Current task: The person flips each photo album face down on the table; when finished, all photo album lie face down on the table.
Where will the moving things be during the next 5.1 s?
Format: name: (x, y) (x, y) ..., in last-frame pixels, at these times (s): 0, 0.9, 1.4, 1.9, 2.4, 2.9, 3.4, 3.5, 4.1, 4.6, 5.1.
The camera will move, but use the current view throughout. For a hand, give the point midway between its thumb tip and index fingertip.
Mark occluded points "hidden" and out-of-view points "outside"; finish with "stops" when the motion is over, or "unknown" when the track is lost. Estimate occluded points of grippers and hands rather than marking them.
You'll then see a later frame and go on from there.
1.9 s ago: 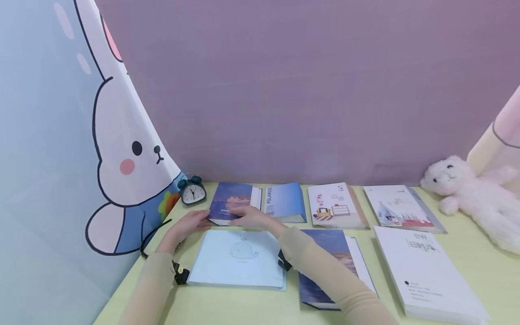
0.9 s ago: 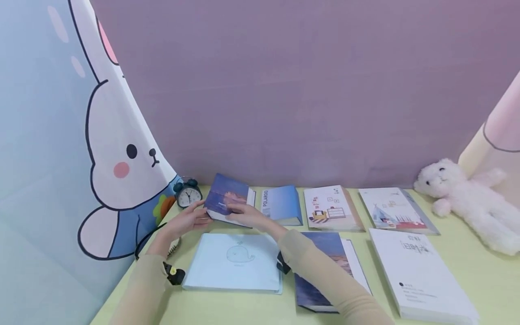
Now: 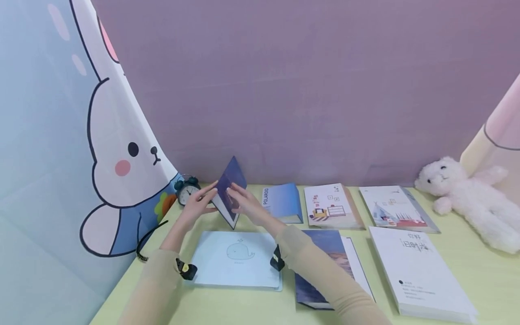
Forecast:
small purple photo album: (232, 192) (239, 193) (232, 202) (231, 202) stops
left hand: (214, 186) (228, 195) (221, 206) (210, 210) (207, 213) (204, 217) (204, 217) (204, 217) (204, 217) (204, 213) (207, 198)
right hand: (228, 187) (241, 191) (244, 208) (247, 212) (244, 212) (241, 216) (238, 217) (238, 217) (240, 219) (239, 215) (248, 197)

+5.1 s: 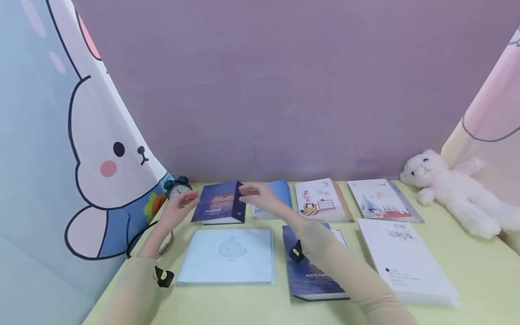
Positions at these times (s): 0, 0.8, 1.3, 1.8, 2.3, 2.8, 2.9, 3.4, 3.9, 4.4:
large white photo album: (404, 259) (404, 259) (404, 259) (404, 259) (404, 259) (398, 259) (398, 259) (398, 259) (398, 258) (396, 251)
left hand: (198, 197) (261, 195) (306, 201) (344, 217) (355, 238) (369, 233) (368, 234) (366, 245) stops
right hand: (238, 194) (311, 191) (351, 221) (372, 250) (375, 258) (375, 258) (375, 258) (386, 271) (385, 274) (388, 262)

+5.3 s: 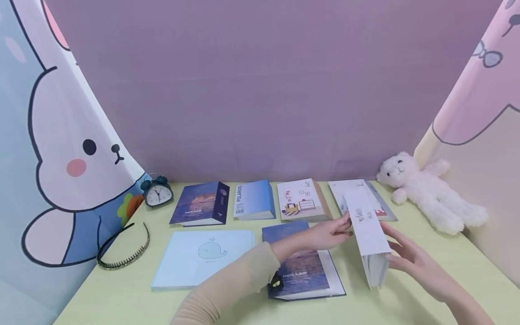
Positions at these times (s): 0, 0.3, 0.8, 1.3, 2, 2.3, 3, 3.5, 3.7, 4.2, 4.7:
large white photo album: (367, 237) (369, 237) (373, 245) (372, 251) (378, 255) stops
left hand: (350, 224) (352, 228) (361, 246) (353, 263) (351, 265) (350, 266) unknown
right hand: (385, 240) (384, 235) (398, 238) (402, 247) (409, 260) (408, 261) (406, 260) (407, 260) (407, 260) (405, 251) (380, 233)

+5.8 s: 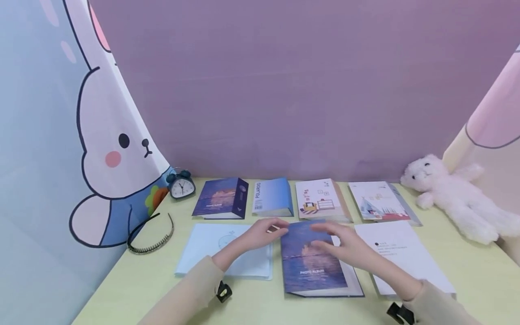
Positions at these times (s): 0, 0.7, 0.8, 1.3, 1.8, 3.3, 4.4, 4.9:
large purple photo album: (315, 257) (315, 257) (317, 259) (316, 256) (309, 246) (323, 242) (318, 259) (317, 258)
left hand: (288, 228) (283, 235) (286, 240) (287, 238) (285, 220) (310, 227) (305, 246) (306, 246)
right hand: (311, 236) (301, 246) (301, 247) (296, 244) (294, 230) (330, 207) (332, 242) (332, 238)

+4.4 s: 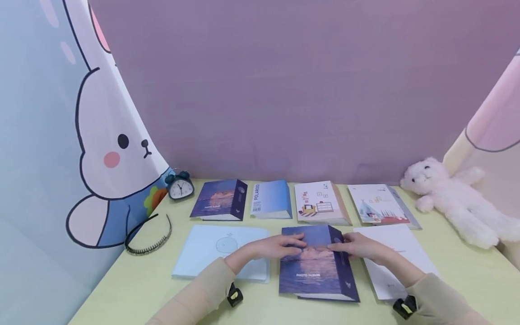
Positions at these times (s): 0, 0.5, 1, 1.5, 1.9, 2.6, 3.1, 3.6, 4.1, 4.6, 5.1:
right hand: (330, 245) (330, 240) (331, 240) (331, 239) (331, 239) (331, 240) (330, 240) (318, 218) (279, 213) (237, 219) (206, 234)

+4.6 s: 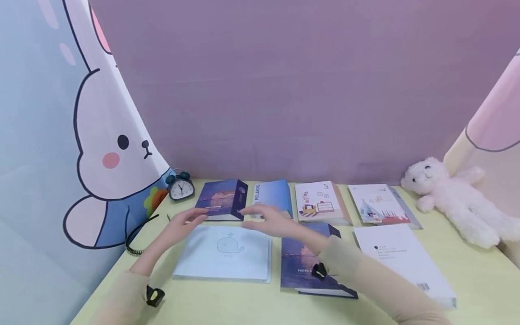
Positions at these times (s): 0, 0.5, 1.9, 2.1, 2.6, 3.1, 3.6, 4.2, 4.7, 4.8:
light blue whale photo album: (224, 253) (224, 253) (224, 251) (224, 250) (227, 247) (234, 239) (240, 227) (236, 232) (230, 233) (229, 234)
left hand: (205, 214) (188, 224) (189, 223) (190, 219) (198, 212) (207, 206) (219, 203) (222, 205) (211, 214) (212, 214)
right hand: (239, 219) (207, 234) (202, 239) (202, 229) (202, 218) (212, 201) (226, 189) (245, 186) (253, 190) (253, 195)

